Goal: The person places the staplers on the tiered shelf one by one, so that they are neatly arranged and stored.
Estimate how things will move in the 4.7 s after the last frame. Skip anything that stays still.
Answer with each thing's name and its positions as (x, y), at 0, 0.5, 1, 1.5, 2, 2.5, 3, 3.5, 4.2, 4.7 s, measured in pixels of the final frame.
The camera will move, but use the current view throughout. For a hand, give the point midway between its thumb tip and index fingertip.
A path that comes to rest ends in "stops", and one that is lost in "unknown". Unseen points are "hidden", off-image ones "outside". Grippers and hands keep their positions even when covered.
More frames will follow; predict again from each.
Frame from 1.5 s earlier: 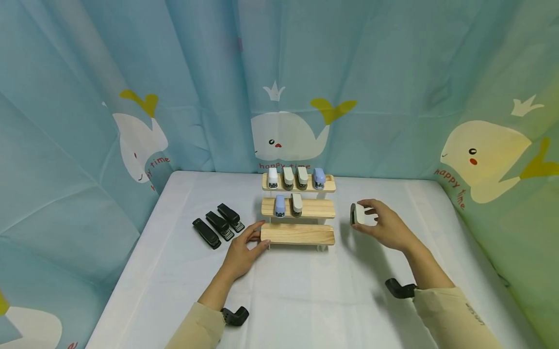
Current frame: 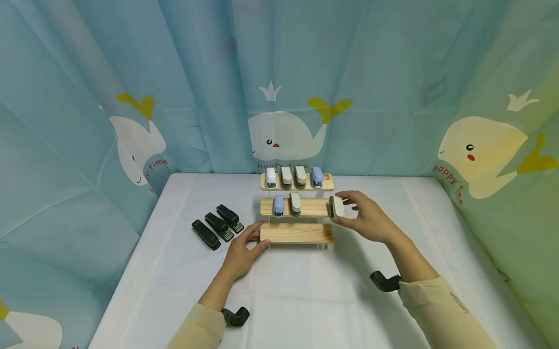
small cream stapler: (336, 207) (329, 207) (322, 206) (315, 206) (311, 205) stops
right hand: (346, 208) (338, 207) (330, 206) (323, 206) (319, 204) (319, 203) (320, 203) (320, 202) (322, 204) (329, 208)

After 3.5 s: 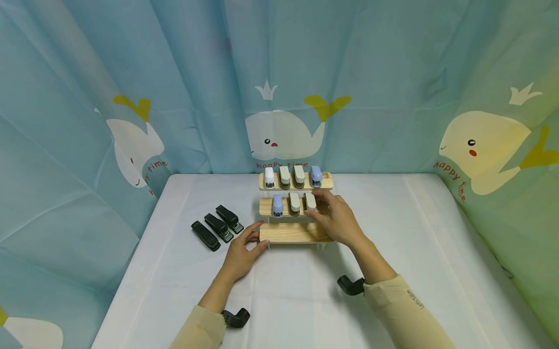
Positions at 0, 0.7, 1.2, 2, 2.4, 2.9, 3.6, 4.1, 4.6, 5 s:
left hand: (276, 232) (276, 232) (276, 231) (276, 231) (276, 231) (276, 232) (276, 232) (273, 231) (268, 226) (262, 220)
right hand: (319, 201) (321, 203) (329, 207) (345, 214) (340, 222) (335, 229) stops

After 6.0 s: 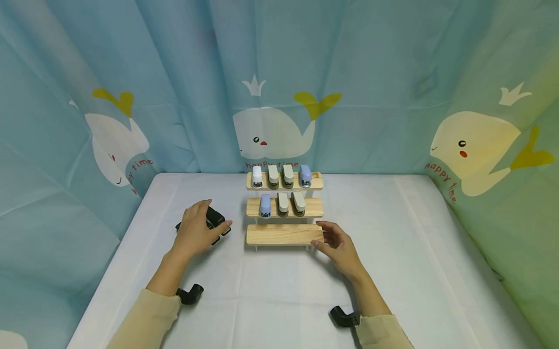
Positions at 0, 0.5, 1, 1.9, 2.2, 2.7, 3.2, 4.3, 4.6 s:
large black stapler: (217, 218) (217, 218) (216, 218) (218, 218) (220, 217) (224, 218) (231, 223) (250, 237) (256, 240)
left hand: (231, 210) (225, 211) (225, 213) (227, 212) (229, 210) (236, 211) (243, 215) (263, 231) (269, 233)

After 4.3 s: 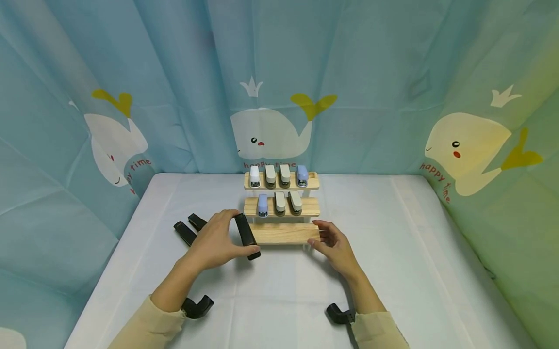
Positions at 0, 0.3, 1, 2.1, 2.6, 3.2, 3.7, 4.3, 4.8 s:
large black stapler: (247, 236) (253, 239) (267, 244) (287, 246) (294, 244) (297, 241) (297, 238) stops
left hand: (260, 230) (266, 232) (281, 238) (303, 242) (308, 237) (309, 232) (308, 230) stops

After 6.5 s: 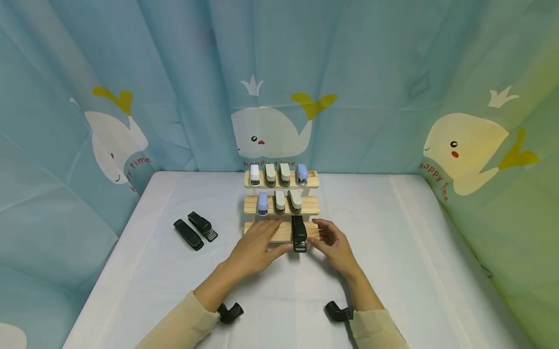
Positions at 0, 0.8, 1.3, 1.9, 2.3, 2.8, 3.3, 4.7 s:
left hand: (297, 233) (279, 234) (268, 233) (247, 224) (235, 220) (220, 216) (213, 218) (215, 217)

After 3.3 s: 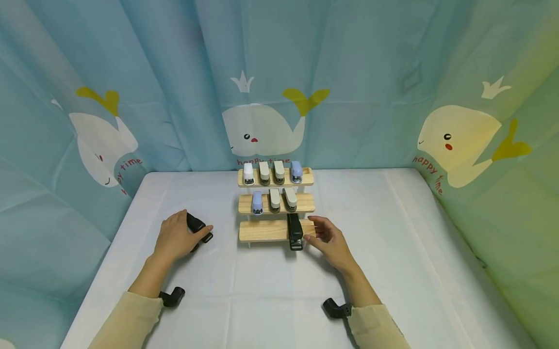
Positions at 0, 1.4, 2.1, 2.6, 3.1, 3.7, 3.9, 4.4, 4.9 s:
large black stapler: (198, 227) (200, 225) (213, 232) (226, 237) (245, 243) (263, 248) (268, 249) (274, 249) (278, 245)
left hand: (208, 219) (210, 218) (222, 221) (235, 224) (251, 230) (270, 237) (275, 239) (283, 240) (288, 237)

